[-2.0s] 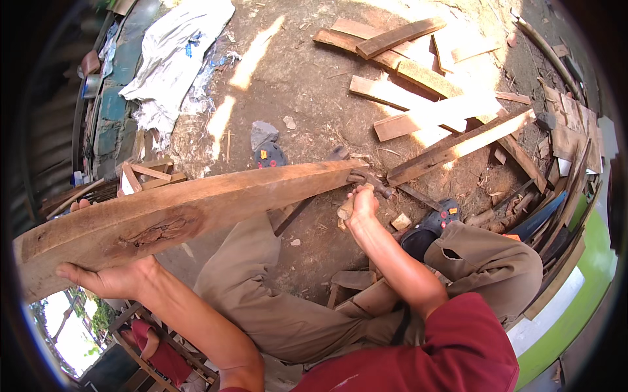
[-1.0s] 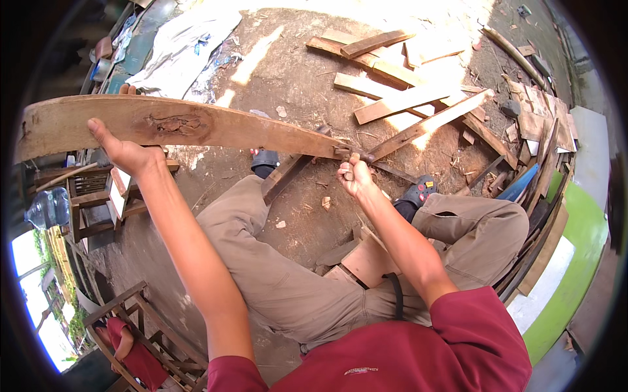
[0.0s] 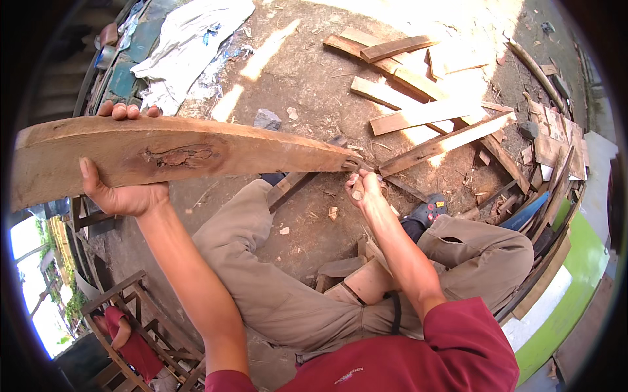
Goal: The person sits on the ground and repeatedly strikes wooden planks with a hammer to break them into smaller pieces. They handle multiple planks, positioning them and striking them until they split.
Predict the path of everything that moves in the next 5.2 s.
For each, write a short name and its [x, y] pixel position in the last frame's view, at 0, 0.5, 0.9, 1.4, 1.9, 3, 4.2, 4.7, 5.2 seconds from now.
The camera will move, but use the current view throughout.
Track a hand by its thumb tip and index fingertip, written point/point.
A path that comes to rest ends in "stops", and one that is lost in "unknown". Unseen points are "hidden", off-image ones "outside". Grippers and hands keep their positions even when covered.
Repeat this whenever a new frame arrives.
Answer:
long knotted wooden plank: [201, 149] [208, 149] [205, 142] [204, 148] [191, 205] [398, 128] [418, 142] stops
claw hammer with wooden handle: [358, 174] [354, 174] [351, 166] [376, 165] [449, 167] [534, 280] [507, 237] [491, 224] [477, 214]
left hand: [73, 171]/[110, 103] [63, 178]/[95, 113] [71, 151]/[96, 107] [120, 161]/[150, 119] [79, 277]/[88, 183] [329, 80]/[340, 86] [413, 111]/[402, 107] [414, 113]/[405, 108] [409, 116]/[401, 110]
right hand: [359, 170]/[358, 171] [357, 167]/[356, 168] [351, 158]/[350, 159] [373, 161]/[374, 159] [451, 160]/[451, 162] [537, 279]/[536, 273] [498, 228]/[490, 235] [480, 212]/[475, 217] [462, 216]/[462, 222]

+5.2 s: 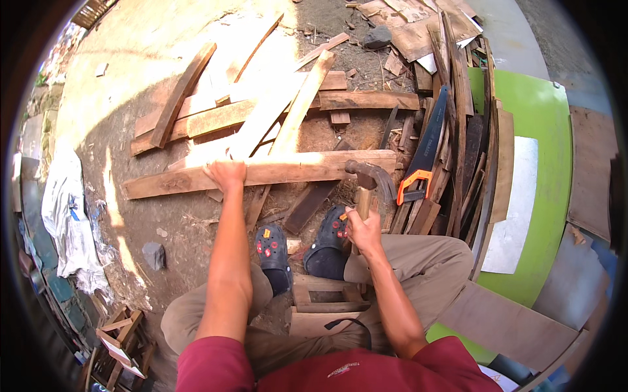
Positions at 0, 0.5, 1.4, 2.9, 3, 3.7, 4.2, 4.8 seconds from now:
claw hammer with wooden handle: [365, 194] [401, 207] [391, 190] [404, 213] [430, 231] [373, 208] [396, 235] [361, 200]
left hand: [234, 154]/[225, 153] [234, 155]/[226, 157] [236, 155]/[224, 158] [238, 152]/[224, 150] [241, 151]/[220, 147] [232, 144]/[228, 142] [231, 145]/[220, 137] [241, 148]/[223, 138]
right hand: [349, 210]/[353, 217] [377, 211]/[380, 222] [365, 194]/[369, 207] [380, 213]/[382, 222] [391, 208]/[389, 218] [356, 205]/[355, 216] [368, 212]/[367, 223] [349, 207]/[348, 220]

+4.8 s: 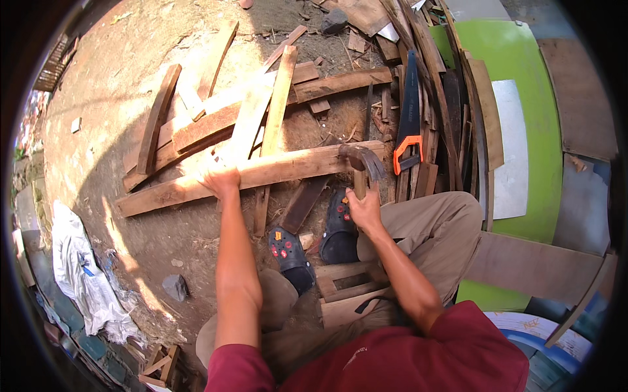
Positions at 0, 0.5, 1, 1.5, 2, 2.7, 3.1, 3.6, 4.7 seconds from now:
long knotted wooden plank: [253, 173] [250, 172] [244, 173] [240, 173] [246, 169] [245, 174] [243, 171] [246, 168] [250, 168]
claw hammer with wooden handle: [360, 178] [368, 190] [401, 186] [390, 204] [355, 185] [350, 238] [329, 248] [333, 269] [338, 231]
left hand: [232, 160]/[212, 155] [231, 152]/[212, 148] [224, 151]/[213, 149] [224, 149]/[213, 147] [226, 148]/[218, 144] [223, 150]/[217, 148] [227, 150]/[212, 143] [226, 147]/[215, 141] [221, 148]/[209, 141]
right hand: [350, 189]/[353, 201] [353, 199]/[356, 209] [371, 188]/[373, 198] [358, 191]/[364, 202] [350, 198]/[353, 202] [338, 235]/[344, 231] [335, 246]/[339, 240] [336, 244]/[333, 235] [341, 235]/[344, 227]

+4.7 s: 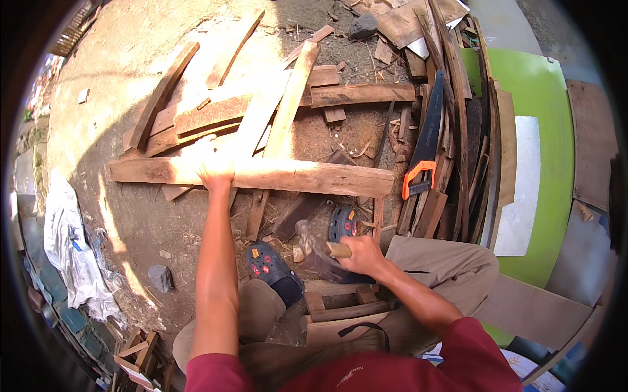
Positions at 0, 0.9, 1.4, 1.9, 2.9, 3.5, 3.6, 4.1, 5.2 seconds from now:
long knotted wooden plank: [251, 173] [249, 171] [251, 168] [248, 168] [246, 162] stops
claw hammer with wooden handle: [336, 251] [326, 283] [346, 216] [351, 213] [377, 257] [403, 292] [407, 292] [407, 288] [379, 282]
short dark wooden plank: [306, 204] [306, 204] [306, 204] [306, 204] [306, 204] [311, 206] [309, 217] [298, 274] [485, 168]
left hand: [225, 144]/[213, 135] [228, 146]/[213, 137] [225, 145]/[212, 133] [225, 148]/[213, 137] [302, 208]/[288, 191] [300, 236]/[294, 231] [298, 241]/[298, 238] [278, 321]/[291, 309] [167, 347]/[180, 298]
right hand: [338, 256]/[342, 248] [328, 260]/[333, 251] [344, 230]/[352, 225] [353, 227]/[361, 227] [357, 250]/[359, 261] [364, 239]/[366, 250] [367, 236]/[368, 247] [363, 229]/[365, 236] [353, 241]/[359, 235]

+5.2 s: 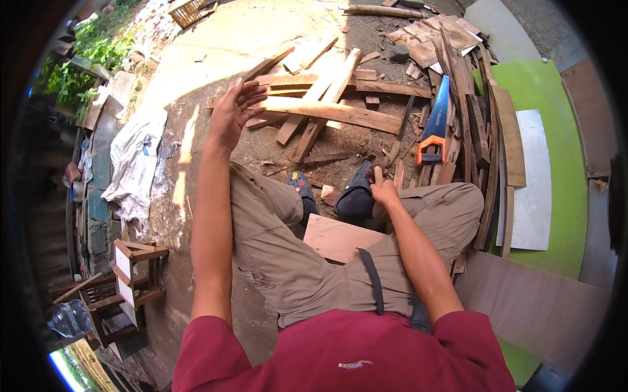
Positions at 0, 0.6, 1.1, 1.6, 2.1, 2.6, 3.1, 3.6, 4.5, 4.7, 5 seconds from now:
long knotted wooden plank: [306, 108] [306, 108] [292, 110] [286, 127] [293, 158] [324, 164] [170, 131] [148, 148] [133, 127] [138, 112] [150, 91]
claw hammer with wooden handle: [378, 176] [326, 161] [326, 161] [326, 161] [326, 161] [326, 161] [326, 161] [326, 161] [326, 135] [267, 109] [168, 130]
left hand: [239, 85]/[256, 89] [219, 128]/[226, 133] [236, 138]/[234, 142] [245, 161]/[246, 164] [248, 161]/[268, 164] [270, 138]/[287, 132] [157, 129]/[154, 122] [125, 141]/[124, 133] [102, 110]/[115, 96] [108, 118]/[126, 100] [118, 114]/[140, 95]
right hand: [371, 186]/[378, 188] [360, 141]/[368, 124] [382, 140]/[385, 127] [345, 168]/[340, 172] [384, 226]/[356, 228] [456, 241]/[443, 232] [392, 149]/[397, 153] [354, 173]/[362, 174] [349, 153]/[353, 162] [307, 135]/[309, 148] [251, 141]/[255, 151]

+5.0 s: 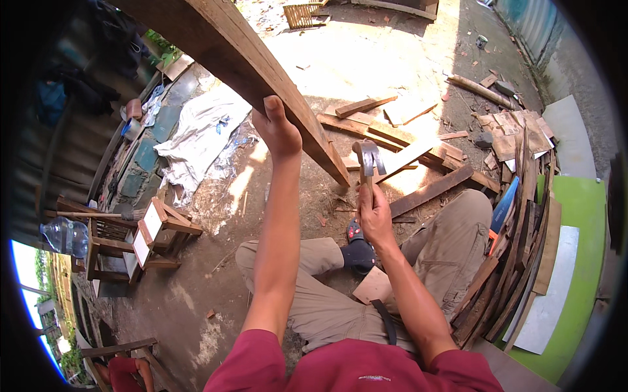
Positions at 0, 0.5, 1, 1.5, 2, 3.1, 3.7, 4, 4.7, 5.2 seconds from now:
long knotted wooden plank: [270, 83] [282, 82] [289, 88] [267, 97] [268, 99] [276, 93] [235, 183] [267, 189] [441, 183] [454, 205]
claw hammer with wooden handle: [368, 176] [347, 156] [353, 156] [343, 146] [342, 147] [375, 152] [389, 209] [438, 214] [577, 252] [542, 218]
left hand: [262, 99]/[279, 88] [297, 92]/[298, 86] [299, 89]/[299, 92] [278, 93]/[275, 97] [279, 96]/[278, 99] [285, 108]/[288, 95] [198, 204]/[203, 170] [180, 216]/[192, 172] [358, 173]/[376, 152] [411, 177]/[413, 196]
right hand: [363, 188]/[357, 195] [351, 166]/[353, 170] [362, 163]/[360, 170] [350, 159]/[350, 169] [355, 156]/[353, 172] [364, 159]/[359, 178] [360, 198]/[363, 209] [393, 195]/[392, 205] [489, 239]/[480, 246] [464, 233]/[460, 242]

